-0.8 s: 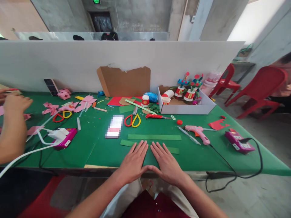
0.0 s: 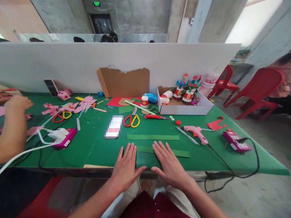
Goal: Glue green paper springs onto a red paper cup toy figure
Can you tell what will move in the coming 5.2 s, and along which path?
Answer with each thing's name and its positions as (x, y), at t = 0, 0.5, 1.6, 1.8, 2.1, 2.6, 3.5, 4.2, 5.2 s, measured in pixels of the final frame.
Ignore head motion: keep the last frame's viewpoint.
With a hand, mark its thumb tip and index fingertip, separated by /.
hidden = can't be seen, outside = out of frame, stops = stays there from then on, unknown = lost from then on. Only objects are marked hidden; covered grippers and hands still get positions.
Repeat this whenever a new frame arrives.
left hand: (144, 166)/(137, 145) (145, 168)/(142, 147) (142, 160)/(146, 148) (141, 152)/(149, 147) (144, 151)/(148, 152) (142, 110)/(147, 108) (148, 142)/(148, 145) (141, 153)/(141, 156) (147, 150)/(145, 154)
right hand: (150, 169)/(151, 145) (154, 169)/(151, 149) (165, 166)/(164, 146) (157, 165)/(159, 145) (149, 161)/(150, 144) (150, 159)/(149, 145) (163, 154)/(157, 147) (157, 155)/(154, 153) (159, 151)/(160, 154)

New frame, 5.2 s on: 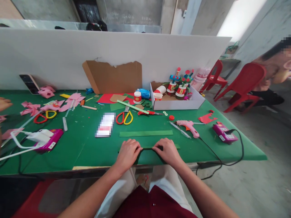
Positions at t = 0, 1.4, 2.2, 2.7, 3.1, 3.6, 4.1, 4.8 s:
narrow folded green paper strip: (148, 148) (148, 148) (148, 148) (149, 147) (155, 147) stops
left hand: (141, 147)/(139, 151) (143, 147)/(142, 150) (143, 146)/(141, 147) (147, 151)/(146, 153) (146, 153)/(153, 147) (146, 155)/(154, 148) stops
right hand: (153, 147)/(154, 149) (150, 147)/(152, 149) (150, 146)/(153, 147) (149, 146)/(152, 147) (168, 144)/(168, 148) (170, 146)/(172, 149) (170, 145)/(173, 148) (174, 145)/(177, 149)

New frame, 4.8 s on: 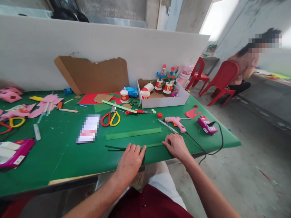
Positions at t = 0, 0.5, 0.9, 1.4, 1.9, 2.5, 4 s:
narrow folded green paper strip: (146, 146) (143, 147) (146, 146) (146, 146) (132, 147) (132, 149) (125, 149)
left hand: (136, 154)/(145, 147) (139, 156)/(144, 148) (137, 154)/(145, 146) (140, 153)/(145, 146) (124, 146)/(130, 140) (111, 149)/(114, 152) (107, 150)/(106, 153)
right hand: (163, 141)/(166, 144) (139, 168)/(142, 147) (147, 164)/(147, 145) (149, 131)/(140, 124) (128, 134)/(124, 138) (124, 151)/(125, 150) (125, 148)/(127, 148)

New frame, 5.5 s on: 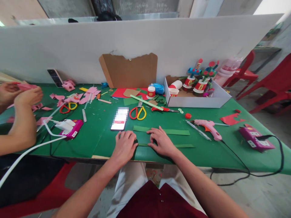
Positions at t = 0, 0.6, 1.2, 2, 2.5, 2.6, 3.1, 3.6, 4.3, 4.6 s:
narrow folded green paper strip: (148, 145) (159, 146) (157, 145) (158, 145) (161, 147) (161, 147) (157, 146) stops
left hand: (136, 141)/(137, 141) (159, 166)/(151, 143) (161, 170)/(156, 146) (162, 167)/(158, 146) (157, 167)/(156, 148) (152, 165)/(151, 148) (180, 163)/(177, 146) (147, 158)/(145, 142) (135, 160)/(135, 142) (135, 158)/(136, 142)
right hand: (149, 144)/(152, 145) (163, 147)/(156, 145) (161, 165)/(156, 144) (160, 166)/(156, 145) (168, 169)/(166, 147) (176, 167)/(173, 146) (183, 165)/(183, 145) (183, 164)/(183, 144) (138, 176)/(139, 149) (171, 168)/(169, 144)

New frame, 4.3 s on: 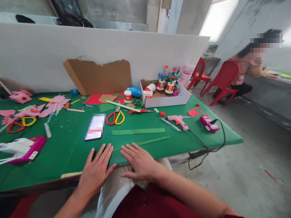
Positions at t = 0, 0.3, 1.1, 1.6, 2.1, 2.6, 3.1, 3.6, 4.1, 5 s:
narrow folded green paper strip: (140, 144) (138, 144) (140, 142) (144, 141) (119, 96) (125, 90) (134, 91) (147, 100) (150, 111) (166, 108)
light green paper strip: (124, 106) (124, 106) (124, 106) (124, 106) (129, 107) (128, 102) (133, 112) (144, 124) (148, 118) (166, 109)
left hand: (116, 164)/(115, 146) (115, 163)/(116, 146) (144, 158)/(139, 142) (127, 146)/(128, 149) (117, 104)/(123, 104) (118, 96)/(122, 97) (131, 98)/(134, 101) (149, 111)/(151, 119) (151, 115)/(152, 123) (134, 136)/(137, 130)
right hand: (119, 179)/(119, 152) (151, 162)/(147, 142) (139, 162)/(138, 140) (161, 135)/(154, 123) (152, 103)/(145, 102) (152, 103)/(148, 101) (161, 102)/(155, 100) (144, 106)/(141, 110) (149, 103)/(147, 104) (173, 103)/(172, 101)

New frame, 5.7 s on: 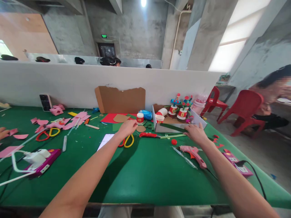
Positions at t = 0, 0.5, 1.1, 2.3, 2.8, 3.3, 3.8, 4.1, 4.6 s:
wide green paper strip: (174, 128) (189, 140) stops
red and white paper cup: (140, 119) (140, 119) (140, 119) (137, 120) (141, 134) (140, 135) (139, 137) stops
brown cardboard circle: (141, 129) hidden hidden hidden (143, 148) (143, 154) stops
red utility knife: (149, 135) (153, 135) (161, 134) stops
left hand: (138, 127)/(138, 128) (148, 136)/(147, 138) unknown
right hand: (181, 131)/(183, 132) (144, 138)/(143, 144) (150, 134)/(149, 140) unknown

